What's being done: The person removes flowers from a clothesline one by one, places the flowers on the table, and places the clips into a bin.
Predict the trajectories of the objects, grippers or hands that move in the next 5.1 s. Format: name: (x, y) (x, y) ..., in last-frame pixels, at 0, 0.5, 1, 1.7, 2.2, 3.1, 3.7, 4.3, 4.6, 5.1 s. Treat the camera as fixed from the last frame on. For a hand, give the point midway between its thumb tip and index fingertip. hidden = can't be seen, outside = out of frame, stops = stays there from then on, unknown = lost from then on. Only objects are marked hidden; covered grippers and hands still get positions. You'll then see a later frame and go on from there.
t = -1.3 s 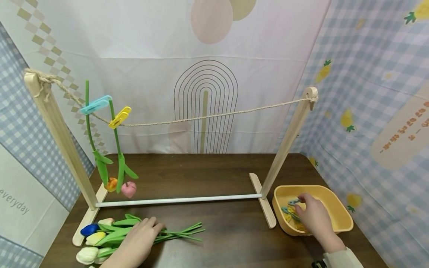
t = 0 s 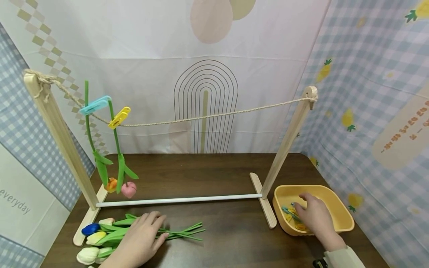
yellow clothespin: (119, 118) (119, 118) (119, 118) (119, 118) (119, 118) (119, 118) (120, 121) (118, 127) (118, 128) (121, 120)
left hand: (169, 226) (168, 224) (164, 212) (131, 173) (121, 154) (118, 138) (117, 140) (117, 142) (118, 143) (122, 145)
right hand: (297, 199) (278, 194) (253, 189) (219, 176) (193, 157) (134, 127) (123, 119) (126, 126) (127, 128) (131, 123)

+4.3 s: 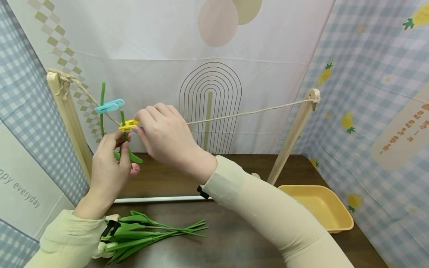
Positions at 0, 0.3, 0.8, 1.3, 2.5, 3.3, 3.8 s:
yellow clothespin: (129, 125) (129, 126) (133, 119) (141, 121) (187, 153) (219, 165) (234, 176)
pink tulip: (131, 153) (132, 155) (134, 160) (136, 163) (144, 168) (168, 177) (128, 206)
left hand: (128, 139) (129, 140) (133, 143) (135, 147) (153, 163) (167, 180) (172, 194)
right hand: (139, 124) (140, 125) (145, 121) (154, 125) (195, 154) (225, 167) (239, 176)

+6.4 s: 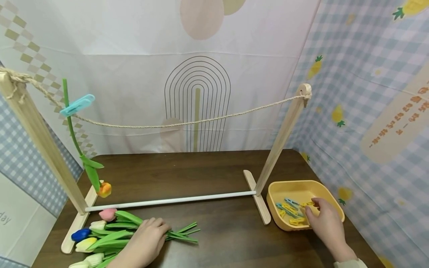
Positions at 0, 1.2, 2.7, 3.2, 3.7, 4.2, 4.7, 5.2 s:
yellow clothespin: (308, 205) hidden (312, 216) stops
large turquoise clothespin: (78, 105) (78, 105) (78, 105) (78, 105) (78, 105) (75, 108) (75, 111) (77, 117)
orange tulip: (82, 156) (82, 156) (82, 156) (77, 148) (80, 153) stops
left hand: (171, 233) (173, 225) (94, 162) (78, 136) (81, 134) (77, 136) (81, 135) (81, 138)
right hand: (309, 203) (293, 198) (181, 157) (125, 142) (88, 121) (84, 106) (89, 108) (93, 117)

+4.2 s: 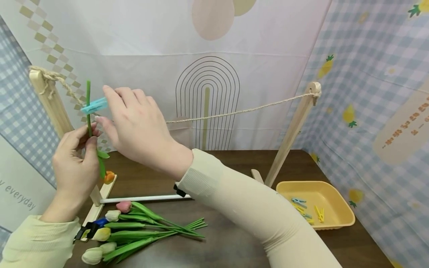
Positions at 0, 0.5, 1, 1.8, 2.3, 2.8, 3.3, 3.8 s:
large turquoise clothespin: (96, 105) (96, 108) (97, 113) (123, 112) (172, 155) (205, 161) (229, 168) (253, 177)
orange tulip: (96, 148) (99, 148) (98, 149) (99, 158) (102, 168) (113, 173) (135, 170) (151, 176)
left hand: (97, 131) (100, 130) (100, 132) (101, 143) (107, 155) (120, 166) (135, 173) (151, 176)
right hand: (105, 102) (109, 105) (112, 113) (139, 115) (183, 157) (214, 165) (236, 171) (259, 181)

